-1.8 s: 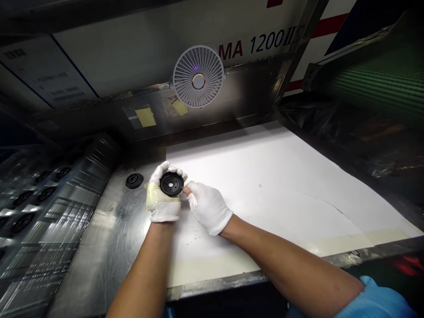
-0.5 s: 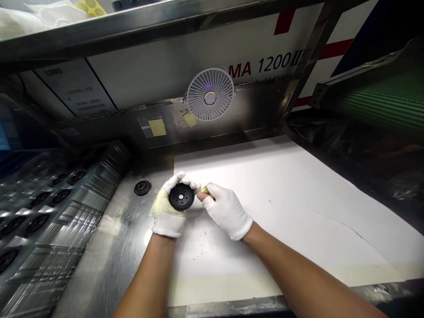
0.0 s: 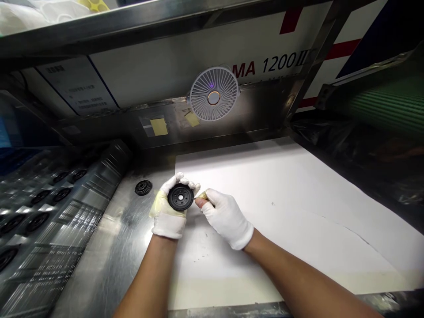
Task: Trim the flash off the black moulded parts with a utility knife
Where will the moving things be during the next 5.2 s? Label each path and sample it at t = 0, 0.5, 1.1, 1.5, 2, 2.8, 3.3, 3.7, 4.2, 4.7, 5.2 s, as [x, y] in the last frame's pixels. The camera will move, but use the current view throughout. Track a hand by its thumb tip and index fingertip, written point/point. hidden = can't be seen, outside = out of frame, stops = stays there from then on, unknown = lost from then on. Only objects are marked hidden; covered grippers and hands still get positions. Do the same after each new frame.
black round moulded part: [180, 197] [179, 197] [179, 197] [178, 197] [182, 196] [186, 193] [185, 190] [185, 191] [186, 198] [192, 282] outside
utility knife: [204, 199] [202, 206] [203, 205] [201, 212] [219, 180] [210, 181] [214, 188] [209, 192] [219, 185] [230, 251] outside
left hand: [178, 177]/[180, 177] [176, 178]/[178, 178] [176, 179]/[176, 179] [174, 179]/[174, 179] [170, 178]/[178, 173] [182, 181]/[181, 165] [188, 185]/[186, 180] [189, 189]/[189, 181] [188, 191]/[190, 186] [201, 265]/[203, 261] outside/[207, 316]
right hand: [198, 200]/[204, 210] [194, 205]/[198, 213] [194, 204]/[201, 214] [191, 211]/[199, 220] [220, 189]/[218, 165] [214, 180]/[214, 196] [210, 189]/[204, 176] [209, 193]/[202, 184] [215, 185]/[209, 180] [234, 252]/[219, 241] outside

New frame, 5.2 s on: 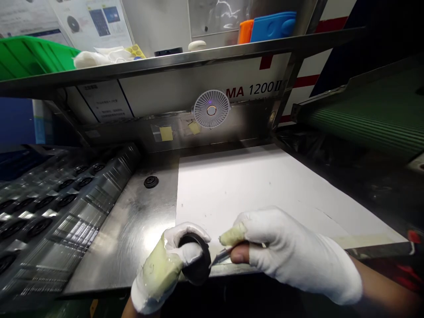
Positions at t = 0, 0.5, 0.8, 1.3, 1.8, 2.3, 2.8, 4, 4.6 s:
black round moulded part: [196, 260] [200, 271] [193, 264] [197, 232] [201, 240] [203, 248] [206, 248] [220, 290] [221, 294]
utility knife: [226, 253] [229, 266] [238, 224] [264, 228] [267, 220] [307, 234] [289, 234] [237, 216] [238, 219]
left hand: [202, 246]/[207, 243] [206, 259]/[213, 257] [198, 253]/[202, 249] [185, 232]/[193, 211] [191, 261]/[196, 215] [190, 267]/[202, 217] [192, 260]/[204, 218] [208, 238]/[243, 283] [211, 241]/[251, 305]
right hand: [232, 254]/[219, 252] [234, 261]/[229, 264] [240, 227]/[228, 221] [254, 209]/[250, 199] [258, 211]/[261, 193] [262, 211]/[257, 211] [251, 220]/[249, 221] [221, 249]/[225, 239] [228, 249]/[229, 242]

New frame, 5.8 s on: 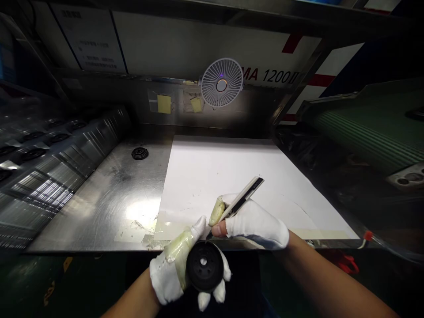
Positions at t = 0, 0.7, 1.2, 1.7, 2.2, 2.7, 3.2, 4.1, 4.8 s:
black round moulded part: [204, 266] [197, 237] [195, 238] [194, 230] [175, 230] [176, 228] [195, 232] [192, 231] [190, 226]
utility knife: [236, 204] [273, 210] [286, 224] [288, 216] [284, 216] [282, 219] [257, 217] [211, 216] [208, 225]
left hand: [201, 222]/[229, 279] [184, 209]/[209, 213] [189, 207]/[212, 216] [202, 234]/[206, 211] [182, 233]/[166, 209] [180, 225]/[178, 202] [188, 213]/[201, 208] [198, 217]/[201, 214] [195, 211]/[198, 213]
right hand: [214, 232]/[217, 222] [246, 212]/[242, 213] [251, 209]/[247, 209] [266, 215]/[255, 194] [263, 214]/[256, 194] [264, 216]/[256, 197] [255, 205]/[246, 191] [211, 216]/[206, 213] [213, 227]/[216, 234]

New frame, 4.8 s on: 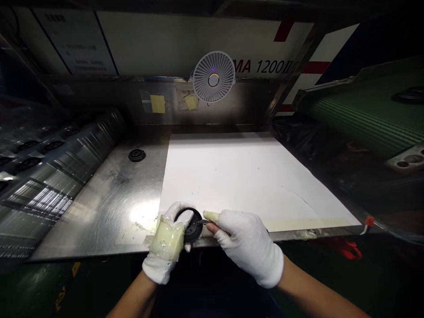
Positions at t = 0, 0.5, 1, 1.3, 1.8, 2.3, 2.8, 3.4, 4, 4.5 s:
black round moulded part: [189, 224] [192, 225] [189, 221] [188, 220] [182, 212] [178, 210] [175, 208] [177, 211] [176, 214] [192, 256]
utility knife: [208, 222] [211, 213] [208, 223] [206, 225] [204, 206] [195, 212] [194, 210] [195, 211] [193, 220] [209, 237]
left hand: [194, 209]/[197, 211] [196, 210]/[200, 213] [194, 207]/[196, 210] [194, 206]/[196, 209] [195, 209]/[188, 190] unknown
right hand: [213, 223]/[216, 231] [213, 214]/[211, 219] [212, 221]/[218, 232] [209, 222]/[214, 232] [199, 207]/[201, 216] [198, 213]/[201, 222] [198, 211]/[199, 221] [198, 214]/[201, 226] [198, 218]/[201, 234] [213, 240]/[224, 255]

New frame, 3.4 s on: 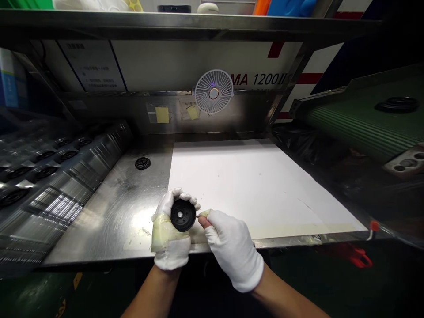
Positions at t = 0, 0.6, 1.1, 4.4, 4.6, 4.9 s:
black round moulded part: [183, 215] [182, 216] [193, 235] hidden [132, 189] [132, 189]
black round moulded part: [397, 104] [397, 104] [397, 104] hidden hidden [174, 204]
utility knife: [199, 216] [198, 225] [213, 240] hidden [190, 179] [196, 196]
left hand: [180, 198]/[180, 194] [178, 197]/[182, 190] [208, 242]/[195, 209] unknown
right hand: [203, 219]/[205, 231] [202, 222]/[206, 238] [217, 243]/[228, 258] unknown

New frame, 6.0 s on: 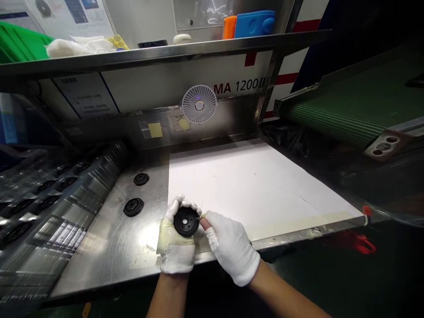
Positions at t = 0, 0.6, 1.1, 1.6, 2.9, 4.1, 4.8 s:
utility knife: [201, 217] [201, 221] [199, 229] [198, 229] [201, 229] [200, 230] [197, 239]
right hand: [205, 220]/[206, 228] [203, 225]/[203, 231] [203, 228]/[202, 236] [202, 230]/[202, 239] [205, 232]/[204, 239] [205, 233]/[205, 242] [203, 240]/[202, 250]

